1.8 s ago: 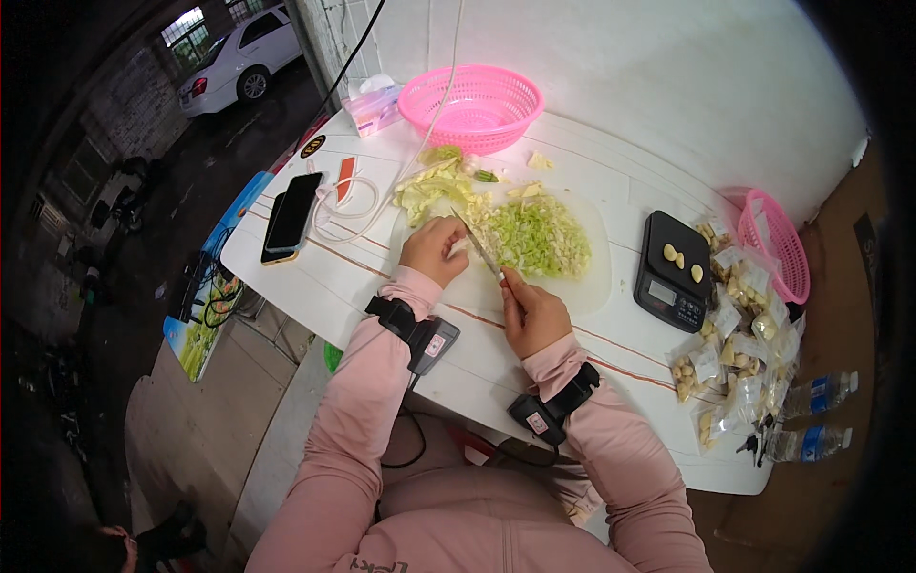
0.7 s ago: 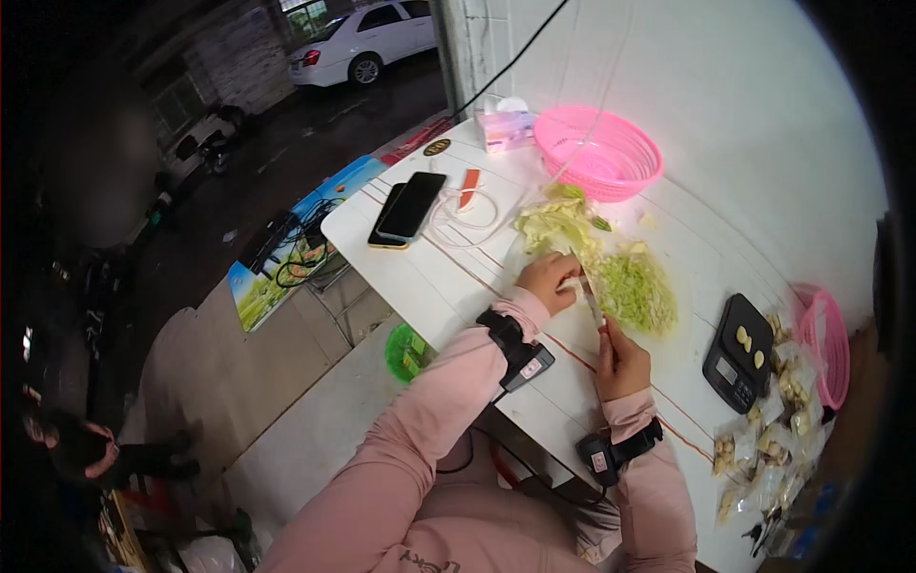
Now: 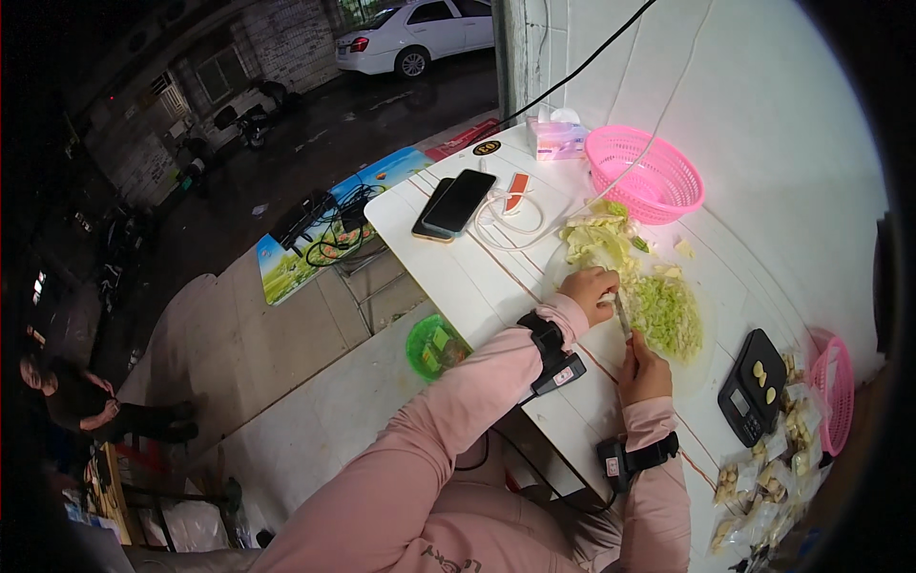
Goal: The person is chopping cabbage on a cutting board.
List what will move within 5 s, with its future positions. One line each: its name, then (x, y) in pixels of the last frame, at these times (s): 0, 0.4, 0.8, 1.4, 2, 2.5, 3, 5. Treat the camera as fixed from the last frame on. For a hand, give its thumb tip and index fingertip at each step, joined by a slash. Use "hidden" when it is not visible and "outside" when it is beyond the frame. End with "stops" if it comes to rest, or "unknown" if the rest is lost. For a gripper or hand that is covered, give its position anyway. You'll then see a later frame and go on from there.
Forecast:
small knife with red handle: (624, 321) (622, 324) (632, 317) (645, 321) (653, 316) (665, 313) (659, 316) (639, 310)
small white cabbage stem piece: (608, 297) (607, 297) (610, 296) (626, 303) (634, 310) (633, 304) (632, 298) (618, 296)
left hand: (606, 302)/(610, 291) (608, 303)/(608, 289) (607, 301)/(610, 288) (617, 308)/(624, 296) (623, 314)/(635, 301) (635, 310)/(641, 295) (628, 304)/(632, 291) (613, 301)/(616, 286)
right hand: (629, 350)/(631, 332) (627, 350)/(628, 334) (638, 349)/(643, 331) (650, 350)/(655, 332) (656, 352)/(660, 336) (667, 347)/(664, 339) (662, 349)/(655, 342) (642, 349)/(642, 335)

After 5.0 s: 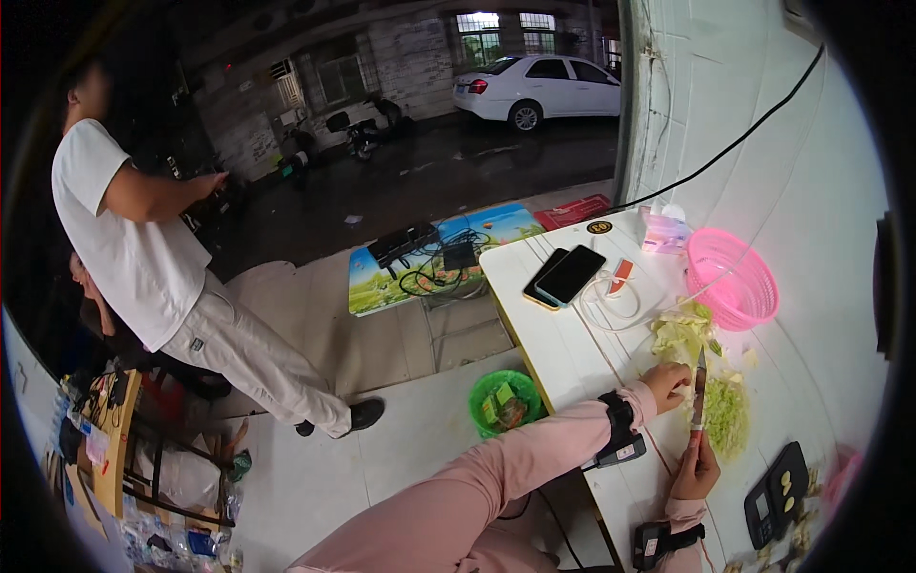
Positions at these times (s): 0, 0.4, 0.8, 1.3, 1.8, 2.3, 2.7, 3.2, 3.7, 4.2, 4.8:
small knife with red handle: (698, 407) (699, 404) (697, 402) (701, 401) (698, 402) (697, 405) (711, 412) (712, 404) (721, 403) (724, 407) (709, 406)
right hand: (692, 443)/(695, 431) (692, 442)/(697, 429) (694, 439)/(695, 426) (696, 438)/(698, 425) (693, 440)/(697, 426) (690, 445)/(693, 432) (700, 448)/(706, 432) (700, 440)/(709, 425) (706, 440)/(720, 423) (707, 444)/(728, 423) (691, 443)/(710, 422)

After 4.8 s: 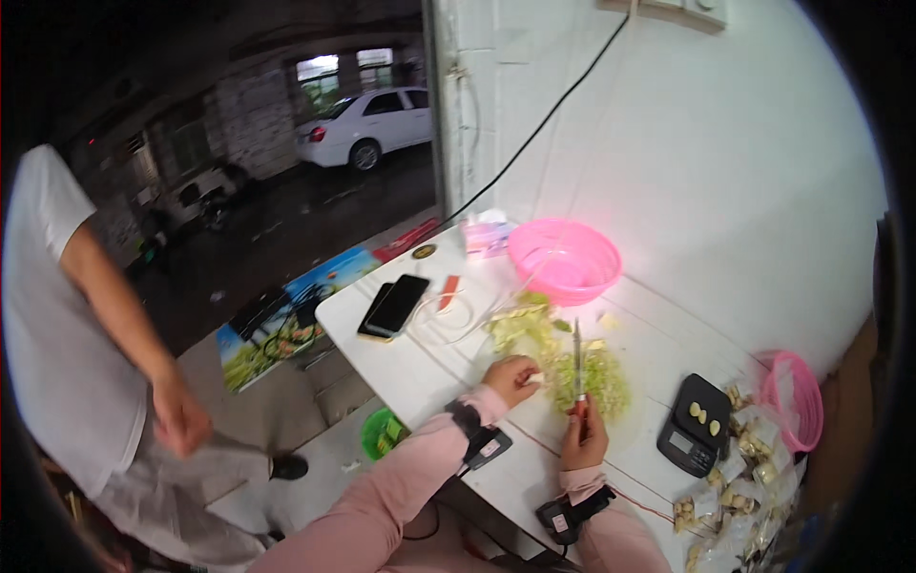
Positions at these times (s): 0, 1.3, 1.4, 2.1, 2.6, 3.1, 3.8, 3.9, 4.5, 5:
small knife with red handle: (580, 380) (558, 390) (557, 390) (551, 389) (551, 390) (552, 389) (546, 390) stops
right hand: (575, 417)/(587, 394) (566, 428)/(569, 402) (565, 427)/(568, 402) (557, 436)/(559, 404) (558, 434)/(561, 407) (559, 429)/(562, 402) (553, 434)/(556, 402) stops

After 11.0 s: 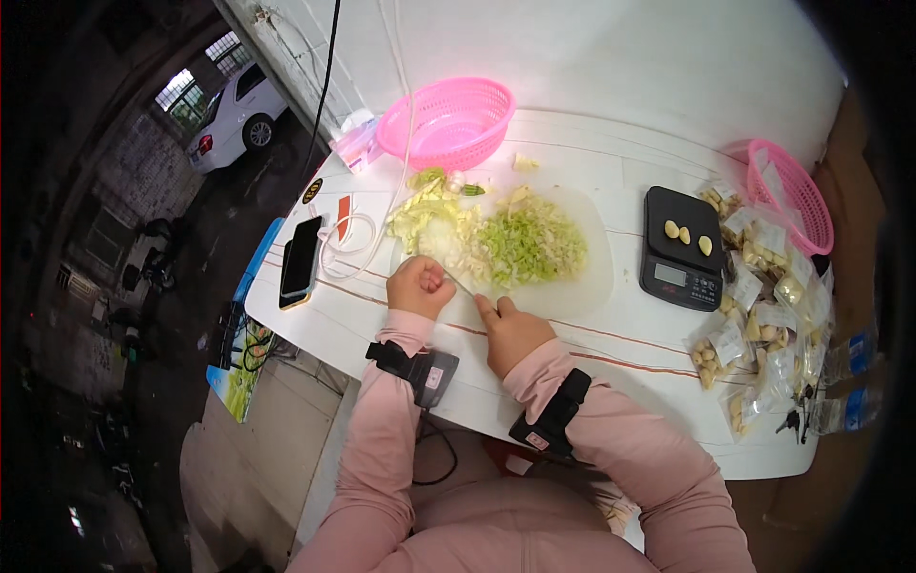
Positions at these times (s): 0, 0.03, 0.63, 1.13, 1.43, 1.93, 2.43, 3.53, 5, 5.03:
small knife with red handle: (465, 288) (466, 288) (485, 260) (484, 270) (485, 272) (488, 260) (487, 258) stops
left hand: (447, 282)/(439, 276) (447, 282)/(439, 275) (455, 279)/(450, 265) (457, 277)/(452, 268) (457, 280)/(454, 270) (471, 283)/(467, 259) (476, 282)/(473, 259) (456, 283)/(473, 271) (366, 306)/(377, 304) (372, 305)/(382, 305)
right hand: (495, 332)/(485, 300) (494, 332)/(485, 301) (514, 302)/(503, 274) (515, 317)/(503, 282) (513, 311)/(502, 284) (515, 297)/(506, 270) (518, 297)/(507, 271) (506, 285)/(501, 264) stops

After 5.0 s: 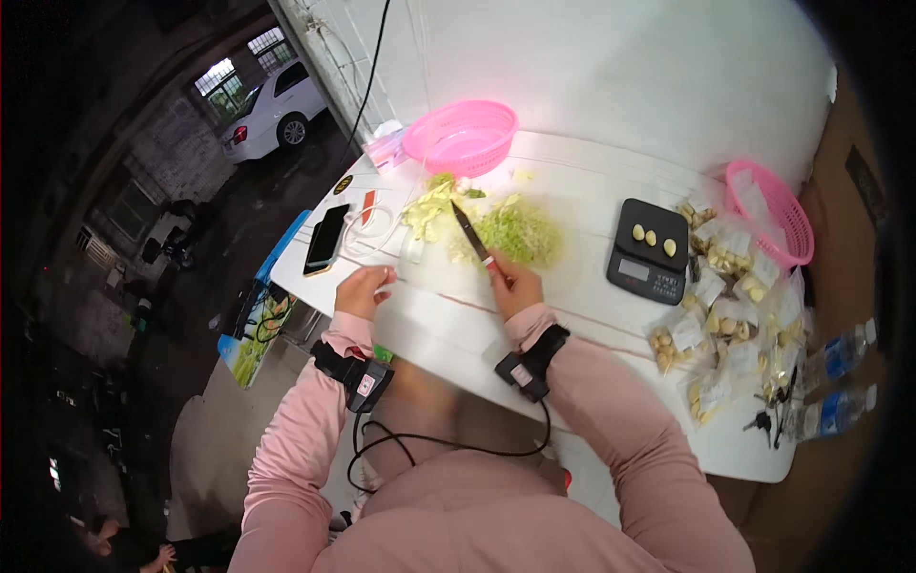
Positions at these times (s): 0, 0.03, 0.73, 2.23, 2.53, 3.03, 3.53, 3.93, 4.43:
small knife with red handle: (478, 245) (478, 246) (470, 256) (487, 263) (502, 244) stops
left hand: (380, 270)/(389, 271) (385, 273)/(393, 274) (390, 293)/(398, 297) (413, 301)/(417, 306) (429, 259)/(431, 259) (455, 251)/(477, 235) (468, 262)/(464, 245) (464, 267)/(463, 244) (471, 260)/(471, 244)
right hand: (494, 269)/(492, 256) (492, 271)/(491, 257) (488, 289)/(483, 264) (512, 304)/(502, 269) (523, 289)/(515, 251) stops

